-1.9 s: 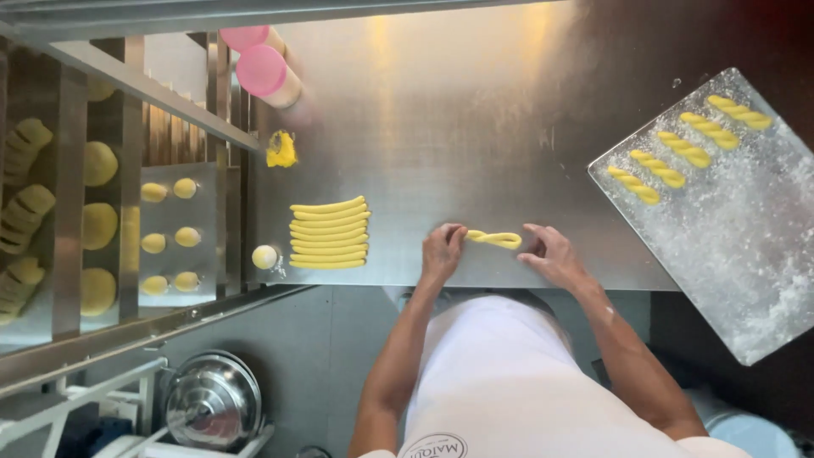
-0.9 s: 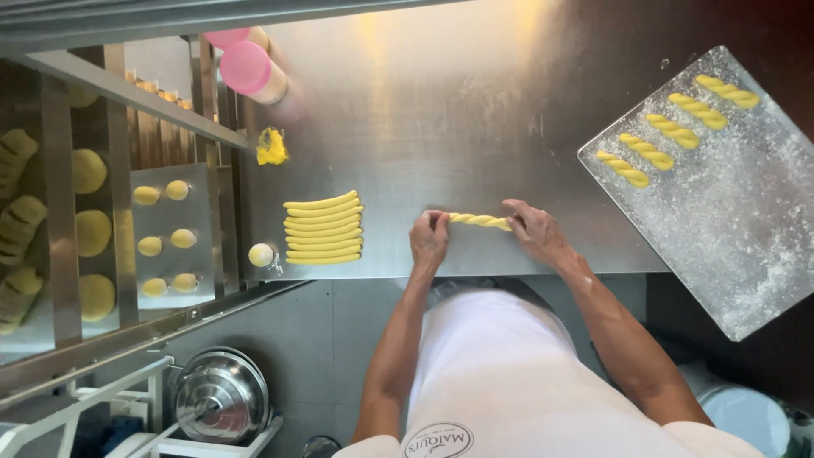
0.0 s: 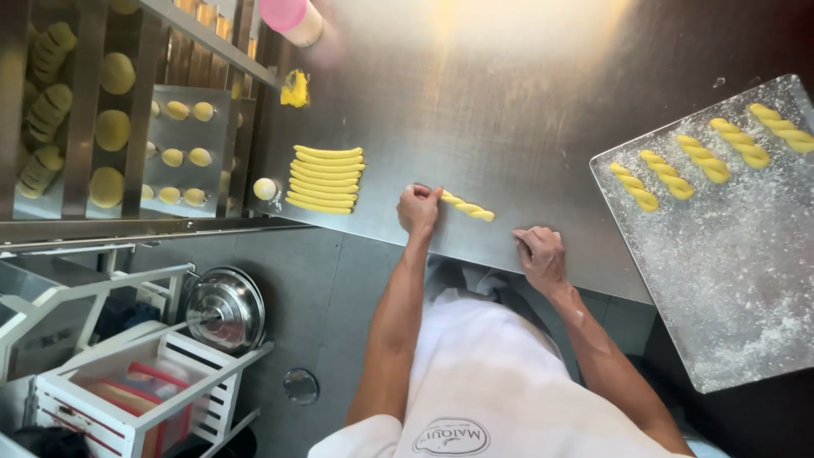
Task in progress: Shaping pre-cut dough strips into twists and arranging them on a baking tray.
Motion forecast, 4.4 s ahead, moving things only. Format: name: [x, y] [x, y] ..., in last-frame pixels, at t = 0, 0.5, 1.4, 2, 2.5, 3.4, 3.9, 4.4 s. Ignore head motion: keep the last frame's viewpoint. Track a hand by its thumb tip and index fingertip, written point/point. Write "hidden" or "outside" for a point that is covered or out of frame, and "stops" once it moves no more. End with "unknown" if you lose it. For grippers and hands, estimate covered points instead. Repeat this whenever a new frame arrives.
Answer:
yellow dough twist: [466, 206] [462, 207] [457, 205] [459, 206] [458, 203] [471, 178] [467, 196] [475, 212]
left hand: [440, 192]/[428, 194] [424, 186]/[421, 192] [419, 209]/[426, 187] [424, 218]/[429, 186] [436, 219]/[433, 189] [456, 206]/[455, 154] [444, 195]/[447, 187] [445, 202]/[453, 196]
right hand: [518, 239]/[513, 235] [516, 240]/[512, 238] [493, 243]/[500, 236] [485, 245]/[494, 237] [453, 217]/[476, 194] [475, 169]/[484, 149] [479, 207]/[480, 195] [492, 245]/[505, 225]

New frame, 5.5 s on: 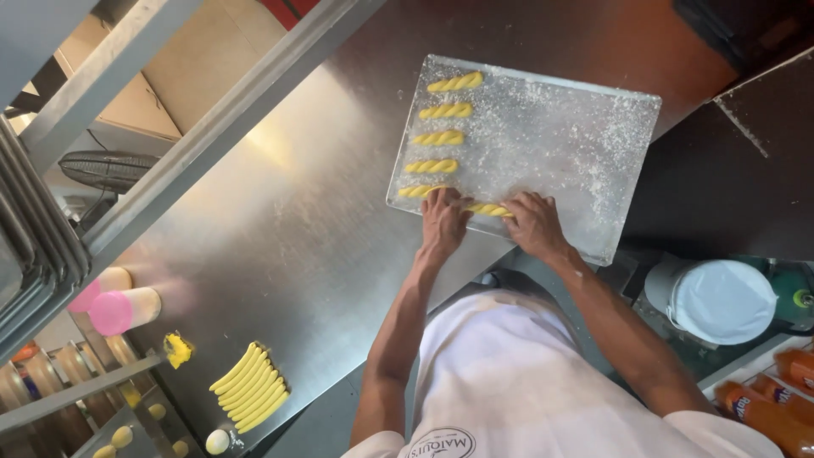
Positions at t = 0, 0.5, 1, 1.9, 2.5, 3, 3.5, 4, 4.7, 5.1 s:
yellow dough strip: [263, 415] [263, 415] [263, 415] [263, 415] [263, 415] [255, 422] [233, 396] [328, 285] [357, 321] [306, 278]
left hand: [470, 215]/[472, 204] [466, 219]/[467, 205] [466, 216]/[470, 207] [421, 250]/[417, 236] [304, 438]/[296, 430] outside [235, 414]/[239, 399] [319, 305]/[304, 295] [319, 352]/[318, 343] [281, 309]/[276, 302]
right hand: [505, 220]/[502, 205] [513, 224]/[512, 201] [513, 216]/[510, 202] [528, 215]/[522, 199] [307, 392]/[307, 382] [267, 427]/[264, 428] [211, 420]/[192, 419] [314, 248]/[311, 234] [377, 338]/[372, 317] [317, 261]/[314, 254]

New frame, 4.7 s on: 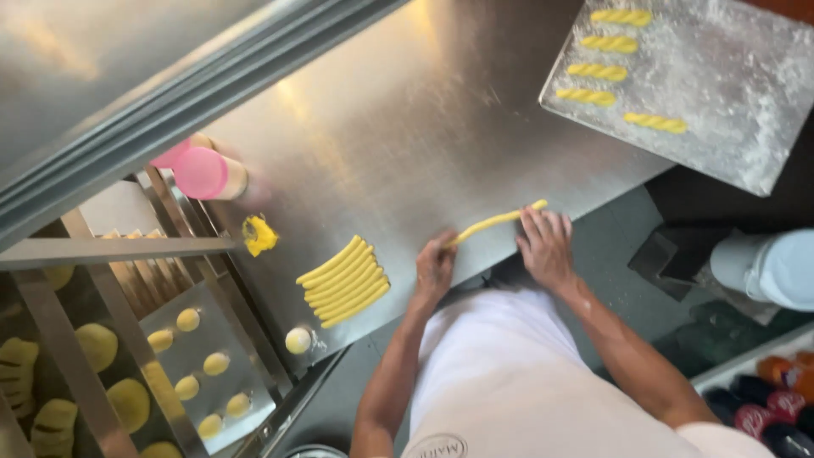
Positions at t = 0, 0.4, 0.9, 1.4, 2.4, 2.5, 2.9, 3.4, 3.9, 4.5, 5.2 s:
yellow dough strip: [493, 220] [449, 162] [429, 149] [455, 178] [494, 214] [494, 215] [500, 220] [460, 231] [461, 233] [480, 216] [477, 215]
left hand: [453, 246]/[453, 235] [422, 189]/[415, 182] [408, 184]/[402, 178] [427, 217]/[421, 209] [507, 260]/[512, 254] [520, 251]/[526, 243] [521, 246]/[527, 237] [461, 232]/[464, 229] [435, 226]/[430, 222] [463, 230]/[455, 225] [449, 223]/[445, 221]
right hand: [517, 240]/[521, 213] [480, 138]/[475, 131] [412, 123]/[408, 96] [434, 119]/[433, 97] [544, 221]/[536, 214] [545, 217]/[538, 215] [523, 245]/[516, 225] [474, 251]/[472, 220] [475, 239]/[471, 228] [503, 212]/[487, 196] [501, 214]/[494, 207]

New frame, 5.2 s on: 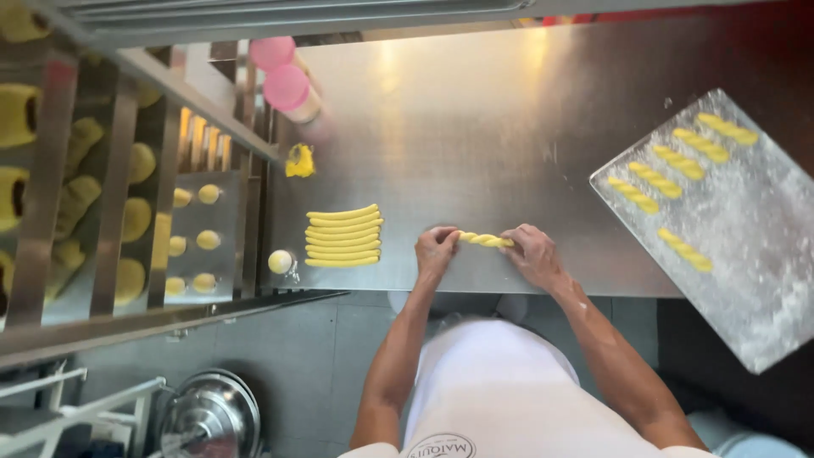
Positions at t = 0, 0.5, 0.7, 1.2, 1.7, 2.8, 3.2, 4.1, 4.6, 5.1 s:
yellow dough strip: [485, 239] [487, 236] [489, 234] [487, 234] [483, 237] [482, 234] [502, 235] [491, 241] [483, 224] [486, 213]
left hand: [457, 233]/[455, 230] [460, 226]/[455, 229] [463, 222]/[451, 227] [445, 217]/[447, 223] [457, 248]/[462, 234] [448, 235]/[456, 211] [476, 243]/[479, 235] [472, 246]/[471, 243] [469, 237]/[466, 235] [475, 231]/[468, 204]
right hand: [504, 248]/[502, 238] [536, 262]/[537, 248] [540, 260]/[541, 252] [540, 255]/[543, 253] [529, 248]/[533, 246] [507, 252]/[515, 236] [523, 242]/[522, 233] [511, 268]/[512, 235] [492, 204]/[492, 178] [497, 221]/[499, 195]

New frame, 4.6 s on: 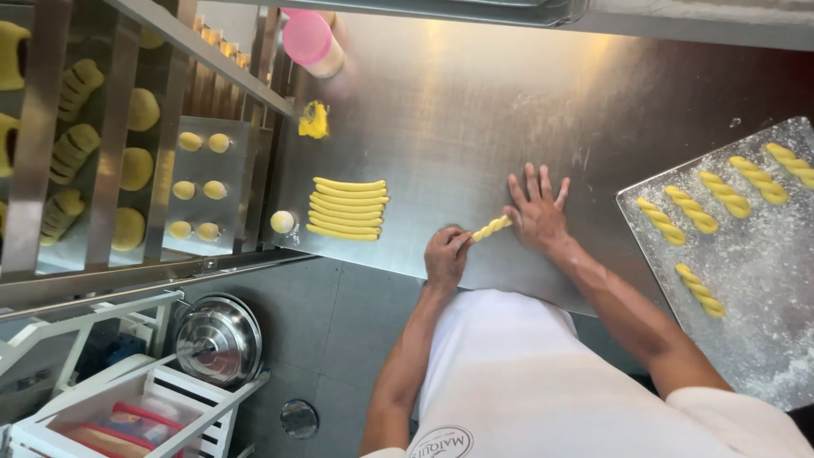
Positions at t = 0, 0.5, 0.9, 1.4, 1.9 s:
yellow dough strip: [491, 228] [496, 216] [499, 226] [497, 242] [497, 248]
left hand: [474, 239]/[470, 235] [481, 233]/[479, 205] [478, 237]/[484, 222] [471, 231]/[478, 222] [479, 241]/[484, 236]
right hand: [504, 209]/[511, 180] [505, 228]/[514, 200] [515, 234]/[516, 218] [520, 262]/[530, 249] [503, 263]/[510, 251]

